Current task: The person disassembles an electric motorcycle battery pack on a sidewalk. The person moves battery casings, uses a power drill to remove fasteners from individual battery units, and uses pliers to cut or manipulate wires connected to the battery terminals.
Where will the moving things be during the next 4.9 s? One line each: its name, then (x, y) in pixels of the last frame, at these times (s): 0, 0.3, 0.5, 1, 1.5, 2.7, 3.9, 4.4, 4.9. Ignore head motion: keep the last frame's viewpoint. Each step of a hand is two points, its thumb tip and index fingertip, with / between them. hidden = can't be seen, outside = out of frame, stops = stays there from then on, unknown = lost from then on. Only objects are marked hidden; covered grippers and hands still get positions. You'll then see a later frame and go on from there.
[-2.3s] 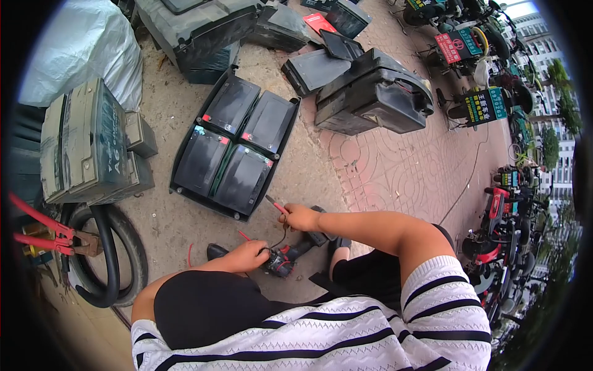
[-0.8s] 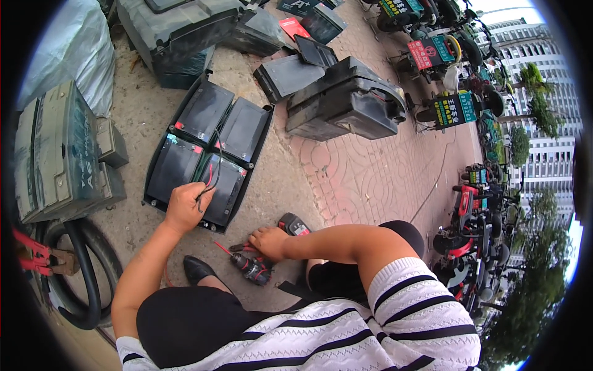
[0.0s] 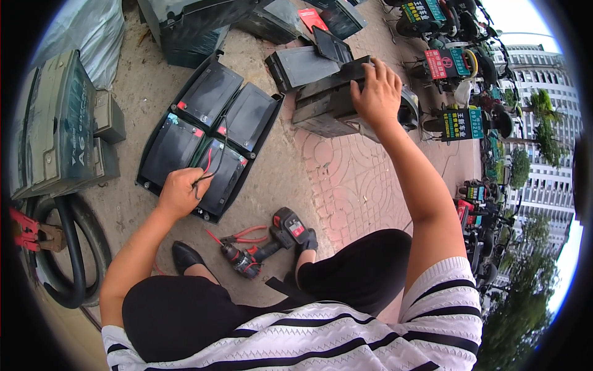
bunch of black and red wires: (209, 169) (207, 171) (209, 171) (207, 174) (207, 176) (196, 175) (215, 198) (215, 198) (206, 200)
black battery case half with handle: (341, 85) (338, 87) (340, 84) (337, 100) (344, 110) (334, 185) (343, 191) stops
battery case lid with label and pale interior: (347, 113) (351, 115) (354, 111) (344, 128) (346, 139) (348, 159) (359, 160) (367, 162) (382, 182)
left hand: (209, 176)/(196, 182) (206, 179)/(195, 185) (210, 179)/(196, 185) (209, 179)/(193, 187) (210, 181)/(193, 188) (200, 183)/(184, 189) (212, 197)/(200, 197) (210, 195)/(198, 195) (204, 196)/(192, 197)
right hand: (357, 82)/(367, 65) (364, 77)/(380, 62) (370, 70)/(382, 57) (368, 111)/(374, 91) (369, 141)/(377, 112) (379, 212)/(379, 209) (321, 158)/(317, 150) (335, 161)/(336, 150) (373, 177)/(375, 169)

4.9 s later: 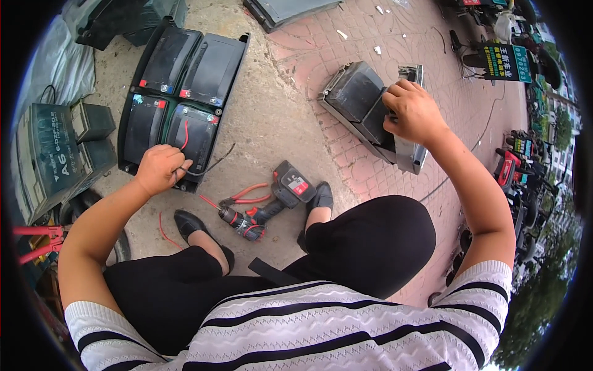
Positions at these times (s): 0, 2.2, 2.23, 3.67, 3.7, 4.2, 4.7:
bunch of black and red wires: (190, 165) (202, 149) (202, 143) (205, 153) (205, 154) (209, 149) (150, 198)
battery case lid with label and pale interior: (410, 125) (437, 123) (439, 121) (424, 205) (421, 203) (398, 202) (392, 210)
left hand: (188, 162)/(174, 165) (195, 151)/(184, 155) (195, 146)/(183, 151) (185, 167)/(177, 166) (185, 162)/(178, 162) (197, 165)/(195, 156) (151, 215)/(149, 211)
right hand: (392, 119)/(394, 108) (373, 54)/(401, 56) (388, 54)/(415, 57) (463, 232)/(457, 239) (458, 237)/(453, 243) (416, 197)/(417, 204) (407, 182)/(416, 183)

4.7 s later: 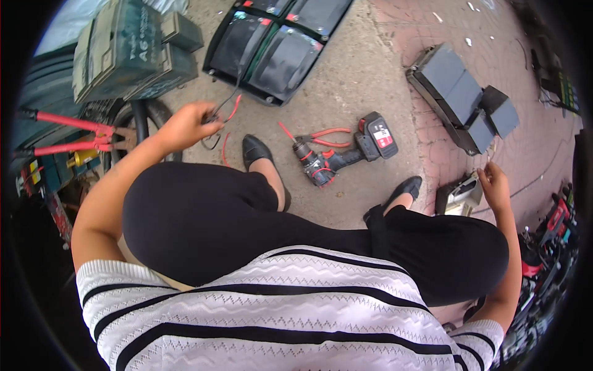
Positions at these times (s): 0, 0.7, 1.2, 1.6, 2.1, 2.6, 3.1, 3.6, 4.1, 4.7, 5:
red-handled pliers: (325, 137) (325, 137) (325, 137) (325, 137) (327, 132) (437, 162) hidden hidden hidden hidden hidden
bunch of black and red wires: (222, 113) (232, 133) (232, 133) (232, 133) (232, 133) (232, 133) (232, 133) (232, 133) (232, 133) hidden hidden
red and black cordless drill: (346, 158) (346, 158) (345, 155) (346, 156) (342, 149) (455, 194) hidden hidden hidden hidden hidden
battery case lid with label and pale interior: (461, 197) (465, 209) stops
dark gray battery block: (480, 133) (480, 133) (480, 133) (480, 133) (480, 133) (480, 133) (480, 133) (480, 133) (480, 133) (477, 128) (466, 123)
dark gray battery block: (500, 111) (500, 111) (500, 111) (500, 111) (500, 111) (500, 111) (500, 111) (500, 111) (500, 111) (496, 108) (488, 105)
left hand: (220, 128)/(217, 125) (316, 73)/(323, 62) (330, 95)/(322, 86) (329, 94)/(323, 89) (326, 89)/(320, 85) (321, 86)/(315, 83) (300, 85)/(310, 81) (221, 109)/(221, 106) (231, 124)/(230, 122) (356, 149)/(373, 142) (448, 124)/(450, 122)
right hand: (480, 171)/(488, 175) (351, 166)/(344, 157) (339, 164)/(336, 156) (338, 166)/(339, 161) (336, 164)/(336, 154) (443, 210)/(446, 193) (434, 272)/(439, 274) (388, 252)/(391, 254) (451, 169)/(453, 170) (467, 128)/(461, 130) (462, 133)/(452, 131)

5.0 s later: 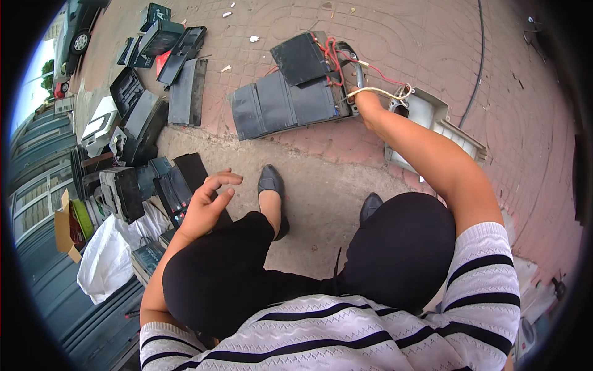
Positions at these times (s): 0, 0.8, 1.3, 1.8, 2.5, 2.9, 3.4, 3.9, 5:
black battery case half with handle: (304, 123) (313, 153) (296, 151) (282, 134) (302, 86) (297, 102) (296, 104) (226, 84) (460, 139)
dark gray battery block: (248, 111) (263, 114) (244, 108) (230, 90) (243, 55) (251, 51) (251, 51) hidden (262, 70)
dark gray battery block with white print: (275, 102) (307, 120) (296, 114) (290, 98) (316, 60) (325, 30) stops
dark gray battery block: (313, 100) (342, 143) (328, 134) (322, 112) (353, 63) (356, 92) (346, 107) stops
dark gray battery block: (300, 59) (354, 94) (341, 83) (333, 61) (363, 37) (365, 50) stops
left hand: (232, 193)/(238, 184) (246, 128)/(261, 128) (233, 118)/(257, 119) (226, 92)/(242, 101) (236, 69)/(250, 82) (228, 77)/(250, 71) (224, 79)/(244, 75) (169, 65)/(191, 48) (248, 72)/(244, 52)
right hand: (348, 90)/(347, 97) (379, 138)/(374, 140) (363, 146)/(361, 143) (355, 139)/(354, 142) (404, 84)/(393, 103) (404, 89)/(392, 105) (398, 113)/(386, 130) (397, 69)/(382, 121) (536, 199)/(526, 196)

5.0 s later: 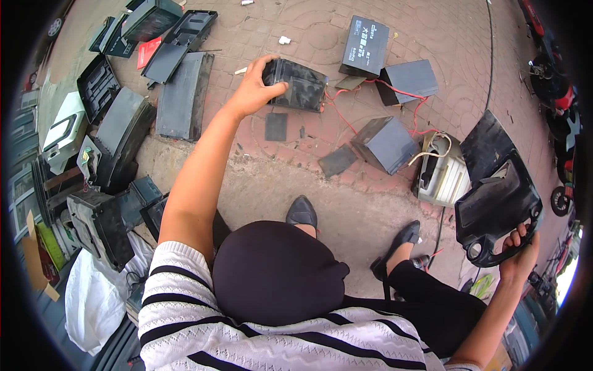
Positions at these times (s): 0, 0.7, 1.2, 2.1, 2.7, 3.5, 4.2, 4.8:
black battery case half with handle: (496, 190) (496, 182) (495, 171) (486, 169) (481, 170) (476, 172) (467, 169) (475, 166)
dark gray battery block: (296, 85) (277, 93) (288, 102) (286, 105) (284, 105) (287, 105) (291, 104) (307, 129)
left hand: (284, 86)/(274, 57) (268, 110)/(253, 73) (273, 128)/(263, 87) (279, 132)/(260, 91) (279, 131)/(258, 90) unknown
right hand: (532, 226)/(528, 226) (537, 220)/(533, 219) (542, 211)/(535, 209) (539, 197)/(530, 212) (531, 198)/(525, 217) (524, 198)/(522, 219) (515, 197)/(516, 217) (527, 195)/(525, 214)

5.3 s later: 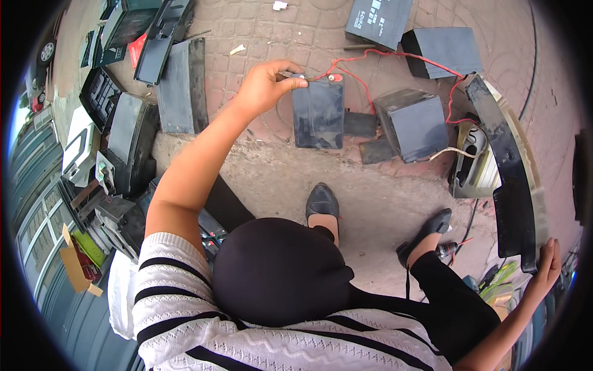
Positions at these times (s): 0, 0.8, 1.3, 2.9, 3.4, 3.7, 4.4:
dark gray battery block: (319, 111) (316, 116) (322, 126) (316, 105) stops
left hand: (305, 86)/(303, 79) (299, 66)/(314, 77) (278, 94)/(291, 84) (315, 87)/(298, 60) (314, 87)/(297, 59) stops
right hand: (551, 242)/(543, 254) (541, 237)/(536, 258) (545, 228)/(540, 248) (542, 227)/(538, 249) (542, 225)/(538, 243) (540, 224)/(537, 240) (542, 223)/(537, 238)

